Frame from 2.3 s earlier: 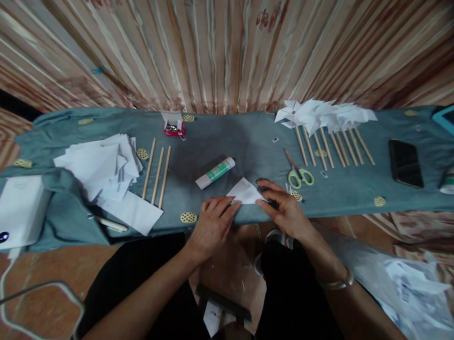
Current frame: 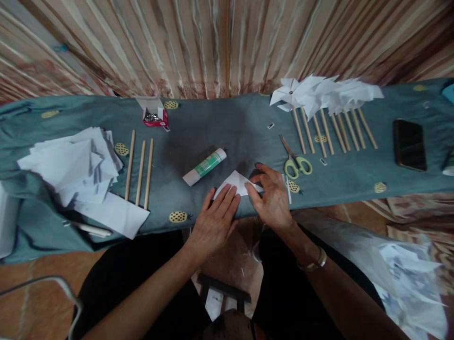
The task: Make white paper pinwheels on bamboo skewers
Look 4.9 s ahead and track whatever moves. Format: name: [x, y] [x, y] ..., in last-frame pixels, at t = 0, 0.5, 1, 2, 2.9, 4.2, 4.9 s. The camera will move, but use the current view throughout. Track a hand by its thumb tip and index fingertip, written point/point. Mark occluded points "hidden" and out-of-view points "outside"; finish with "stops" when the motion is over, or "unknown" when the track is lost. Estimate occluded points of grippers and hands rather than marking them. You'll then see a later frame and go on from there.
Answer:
white paper square with diagonal folds: [236, 184] [237, 185] [239, 187] [243, 185] [252, 191] [257, 199] [249, 190]
left hand: [235, 218]/[240, 198] [235, 217]/[241, 197] [217, 226]/[220, 204] [228, 221]/[231, 200] [249, 221]/[271, 203] [252, 218]/[267, 216] [238, 204]/[239, 200]
right hand: [247, 185]/[249, 182] [263, 189]/[265, 175] [270, 189]/[265, 180] unknown

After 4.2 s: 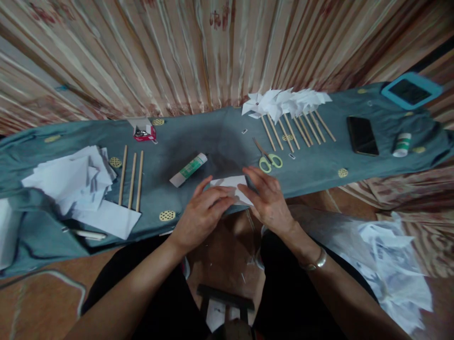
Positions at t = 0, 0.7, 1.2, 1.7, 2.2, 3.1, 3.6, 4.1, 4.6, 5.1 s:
left hand: [227, 205]/[238, 202] [219, 199]/[221, 196] [218, 192]/[218, 177] [231, 212]/[236, 193] [231, 211]/[235, 192] [232, 212]/[235, 192] [226, 211]/[230, 192] [207, 214]/[211, 195] [209, 203]/[209, 196] [219, 194]/[219, 183]
right hand: [247, 196]/[235, 189] [242, 194]/[235, 193] [240, 189]/[238, 181] [240, 187]/[240, 179] [240, 185]/[240, 178] [237, 186]/[239, 177] [242, 188]/[240, 175] [251, 190]/[241, 179] [238, 188]/[239, 175] [237, 190]/[236, 180]

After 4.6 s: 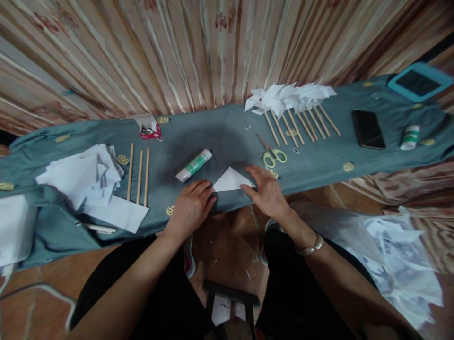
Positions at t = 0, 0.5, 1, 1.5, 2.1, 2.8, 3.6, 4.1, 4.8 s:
white paper square with diagonal folds: [232, 181] [232, 180] [233, 179] [234, 185] [236, 194] [239, 181] [229, 167] [230, 169] [232, 172]
green-handled scissors: [270, 153] [270, 153] [270, 153] [270, 153] [270, 153] [270, 153] [276, 169] [274, 182] [273, 186]
left hand: [214, 197]/[214, 191] [224, 189]/[223, 178] [227, 186]/[226, 173] [230, 188]/[229, 170] [231, 191]/[233, 172] [241, 182]/[237, 185] [226, 163]/[225, 169] [227, 164]/[226, 168] [230, 168]/[229, 173]
right hand: [243, 183]/[244, 170] [242, 185]/[241, 176] [239, 186]/[238, 173] [241, 187]/[239, 176] [242, 188]/[242, 186] [272, 158]/[274, 154] [282, 174]/[269, 169] [280, 192]/[262, 188] [276, 200]/[261, 192]

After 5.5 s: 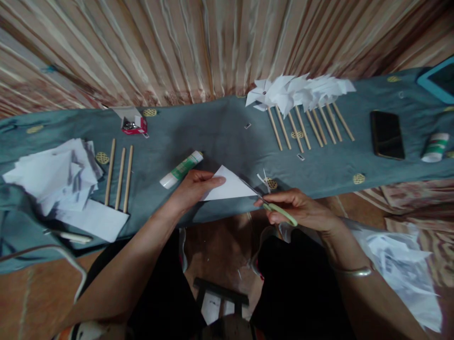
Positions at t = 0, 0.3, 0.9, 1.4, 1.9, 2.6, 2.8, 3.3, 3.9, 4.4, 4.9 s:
white paper square with diagonal folds: [228, 186] [233, 189] [236, 191] [236, 189] [235, 183] [222, 175] [221, 176] [225, 184] [228, 175] [233, 181] [238, 179]
green-handled scissors: [267, 202] [268, 203] [268, 201] [268, 200] [271, 177] [262, 165] stops
left hand: [227, 181]/[225, 187] [231, 184]/[229, 191] [235, 186]/[234, 193] [235, 184]/[234, 192] [235, 180]/[233, 187] [222, 172]/[226, 175] [219, 173]/[225, 176] [213, 180]/[226, 185] [213, 190]/[223, 184] [222, 198]/[222, 183] [225, 201]/[224, 185]
right hand: [267, 222]/[255, 207] [267, 222]/[255, 207] [267, 219]/[253, 208] [266, 218]/[253, 208] [268, 182]/[274, 170] [271, 173]/[269, 167] [267, 168]/[263, 165] [247, 177]/[249, 166] [248, 172]/[251, 164] [246, 177]/[247, 161] [246, 178]/[246, 162]

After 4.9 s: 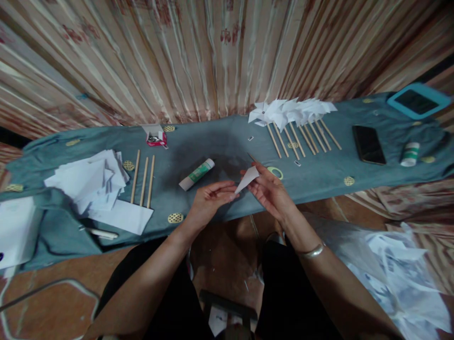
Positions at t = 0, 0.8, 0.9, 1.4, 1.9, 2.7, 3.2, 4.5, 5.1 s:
white paper square with diagonal folds: [248, 178] [246, 179] [246, 178] [247, 179] [247, 179] [243, 180] [229, 178] [237, 193] [237, 193]
left hand: [239, 196]/[235, 185] [238, 195]/[237, 188] [238, 194]/[237, 188] [242, 194]/[243, 191] [242, 195]/[243, 191] [240, 194]/[240, 191] [228, 185]/[226, 195] [219, 201]/[235, 190] [228, 205]/[235, 201]
right hand: [255, 176]/[253, 165] [253, 175]/[253, 169] [253, 174]/[254, 172] [253, 174]/[255, 176] [252, 173]/[255, 176] [251, 174]/[253, 177] [238, 181]/[241, 188] [249, 201]/[237, 195] [247, 204]/[239, 197]

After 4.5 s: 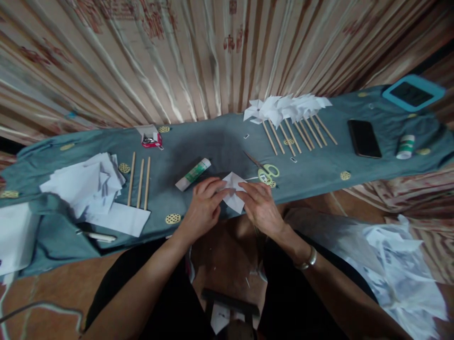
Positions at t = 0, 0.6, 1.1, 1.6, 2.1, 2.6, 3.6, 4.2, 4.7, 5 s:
white paper square with diagonal folds: [233, 192] [233, 192] [234, 192] [238, 186] [235, 178] [234, 184] stops
left hand: [216, 201]/[231, 188] [225, 205]/[232, 200] [226, 200]/[224, 183] [226, 189]/[221, 175] [224, 183]/[219, 171] [223, 186]/[217, 172] [224, 190]/[225, 184] [230, 194]/[236, 182] [242, 214]/[243, 190] [242, 215]/[241, 190]
right hand: [245, 200]/[234, 194] [243, 203]/[235, 196] [245, 201]/[241, 200] [266, 175]/[264, 168] [268, 172]/[265, 163] [251, 195]/[239, 189] [244, 185]/[248, 187] [243, 185]/[249, 188] [244, 185]/[251, 188] [248, 186]/[255, 190]

